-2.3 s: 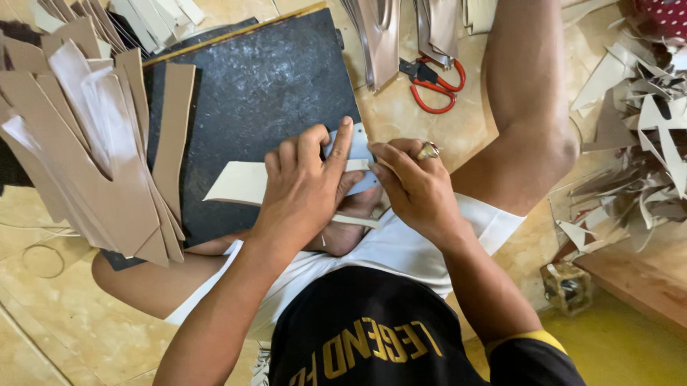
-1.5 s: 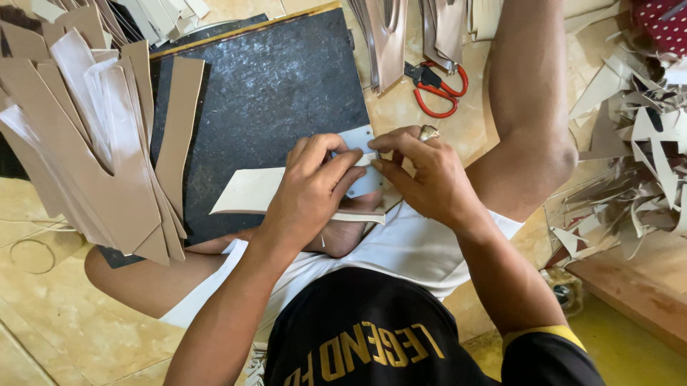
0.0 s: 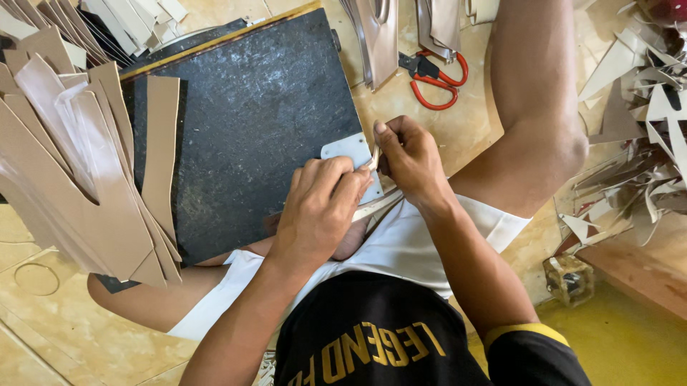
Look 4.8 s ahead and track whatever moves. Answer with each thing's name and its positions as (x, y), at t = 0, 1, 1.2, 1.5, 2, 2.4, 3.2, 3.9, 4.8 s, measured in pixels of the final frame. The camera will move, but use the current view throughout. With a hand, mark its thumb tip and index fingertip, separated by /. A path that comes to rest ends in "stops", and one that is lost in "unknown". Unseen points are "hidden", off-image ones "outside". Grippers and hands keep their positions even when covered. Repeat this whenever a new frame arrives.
V-shaped tan and cream leather piece: (368, 206) (386, 173) (393, 157) (386, 135) (446, 243) (395, 204) (372, 36) (384, 43) (384, 43)
V-shaped tan and cream leather piece: (105, 223) (105, 223) (105, 223) (105, 223) (105, 223) (105, 223) (105, 223) (115, 238) (79, 292)
left hand: (370, 185)/(366, 176) (377, 188)/(367, 184) (379, 189)/(380, 166) (383, 197)/(389, 170) (423, 252)/(429, 183) (390, 211)/(389, 192) (180, 194)/(126, 180) (151, 203)/(103, 205) outside
right hand: (379, 126)/(378, 142) (376, 91)/(389, 98) (383, 79)/(394, 88) (432, 90)/(443, 65) (500, 192)/(487, 72) (403, 203)/(400, 188) (362, 50)/(413, 5) (431, 120)/(445, 98) (402, 189)/(403, 169)

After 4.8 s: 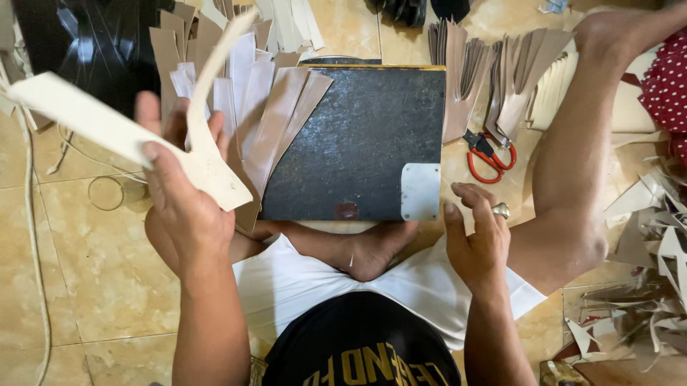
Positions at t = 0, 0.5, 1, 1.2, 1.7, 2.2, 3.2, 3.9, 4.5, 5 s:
V-shaped tan and cream leather piece: (195, 166) (392, 191) (406, 188) (407, 193) (421, 211) (429, 202) (442, 185) (458, 186) (481, 194) (352, 163)
left hand: (156, 138)/(153, 97) (397, 267)/(393, 250) (405, 192)/(411, 172) (401, 196)/(412, 179) (415, 198)/(425, 183) (427, 196)/(419, 190) (433, 194)/(427, 189) (435, 210)/(436, 193) (448, 204)/(440, 165) (347, 174)/(361, 145)
right hand: (449, 204)/(456, 187) (431, 192)/(435, 179) (430, 183)/(426, 171) (439, 190)/(425, 178) (438, 171)/(433, 178) (440, 162)/(432, 175) (441, 158)/(440, 174) (475, 158)/(476, 170) (460, 252)/(480, 246) (432, 187)/(431, 174)

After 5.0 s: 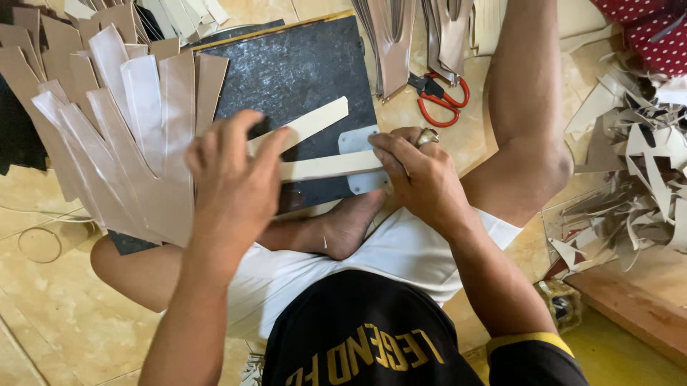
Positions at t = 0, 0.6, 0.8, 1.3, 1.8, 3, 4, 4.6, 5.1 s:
V-shaped tan and cream leather piece: (281, 158) (267, 163) (270, 163) (287, 184) (343, 151) (363, 170) (374, 152) (382, 144) (393, 134)
left hand: (286, 167)/(289, 132) (352, 182)/(358, 160) (349, 188)/(357, 174) (370, 181)/(368, 162) (379, 169)/(374, 157) (366, 184)/(351, 153) (360, 174)/(357, 151) (355, 185)/(358, 165) (377, 184)/(380, 161)
right hand: (381, 154)/(377, 141) (398, 172)/(377, 156) (411, 176)/(384, 158) (391, 136)/(389, 151) (395, 120)/(394, 135) (379, 156)/(388, 127) (396, 154)/(391, 141) (389, 179)/(369, 160) (396, 152)/(389, 153)

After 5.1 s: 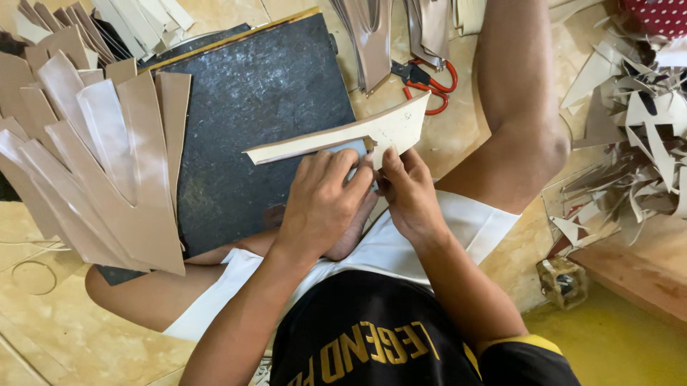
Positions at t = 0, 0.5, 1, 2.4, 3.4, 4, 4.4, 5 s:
V-shaped tan and cream leather piece: (381, 134) (383, 128) (387, 111) (242, 186) (265, 217) (362, 202) (363, 200) (382, 173)
left hand: (367, 189)/(368, 165) (371, 186)/(366, 170) (380, 178)/(372, 167) (323, 173)/(319, 150) (347, 179)/(355, 162) (363, 175)/(360, 166) (367, 174)/(361, 170) (371, 172)/(364, 170)
right hand: (387, 152)/(380, 152) (382, 138)/(377, 150) (384, 120)/(379, 135) (367, 159)/(360, 146) (390, 144)/(384, 133) (380, 126)/(379, 141) (379, 114)/(383, 131) (375, 98)/(388, 102)

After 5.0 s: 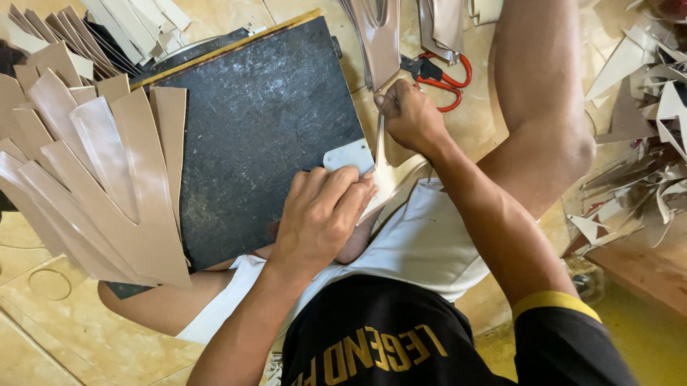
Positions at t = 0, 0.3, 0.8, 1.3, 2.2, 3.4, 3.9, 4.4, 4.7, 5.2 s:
V-shaped tan and cream leather piece: (386, 180) (391, 164) (467, 150) (388, 194) (380, 50) stops
V-shaped tan and cream leather piece: (145, 238) (145, 238) (145, 238) (145, 238) (127, 186) (332, 242) (464, 236) (455, 227) (339, 243) (341, 193)
V-shaped tan and cream leather piece: hidden hidden hidden hidden hidden (265, 175) (246, 187) (107, 214) stops
left hand: (371, 191)/(363, 190) (378, 186)/(365, 188) (374, 202)/(361, 142) (392, 213)/(395, 192) (186, 189)/(118, 183) (264, 233)/(242, 207) (259, 204)/(242, 193) (178, 248)/(163, 221) (322, 245)/(338, 207) (192, 188)/(170, 142)
right hand: (378, 99)/(392, 102) (381, 86)/(394, 88) (575, 53)/(528, 63) (443, 194)/(412, 165) (390, 113)/(399, 97) (333, 241)/(317, 224) (517, 210)/(493, 208) (494, 232)/(479, 213) (349, 317)/(314, 319) (382, 186)/(393, 171)

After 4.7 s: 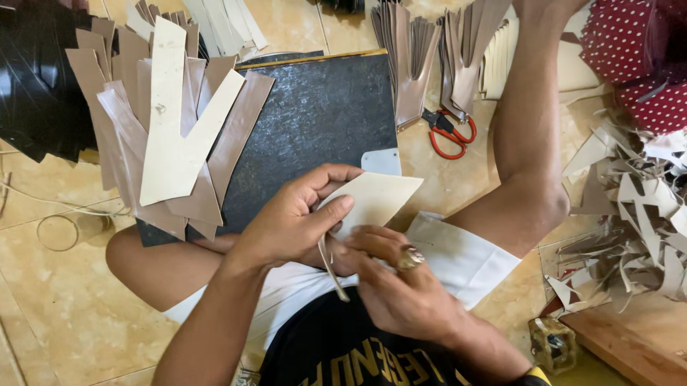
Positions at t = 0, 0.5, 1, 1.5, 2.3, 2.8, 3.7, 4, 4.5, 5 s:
V-shaped tan and cream leather piece: (365, 202) (361, 179) (375, 175) (384, 181) (402, 172) (407, 152) (415, 148) (438, 150) (398, 156) (326, 152)
left hand: (350, 200)/(366, 177) (279, 108)/(278, 67) (372, 179)/(375, 157) (369, 181)/(372, 176) (384, 173)/(378, 167) (389, 173)/(384, 165) (396, 171)/(387, 170) (388, 184)/(396, 163) (385, 174)/(375, 147) (339, 178)/(354, 146)
right hand: (362, 270)/(341, 249) (395, 180)/(406, 170) (395, 164)/(388, 151) (427, 190)/(394, 166) (397, 142)/(396, 158) (394, 136)/(393, 152) (394, 135)/(395, 146) (429, 130)/(424, 142) (394, 205)/(398, 198) (399, 166)/(392, 148)

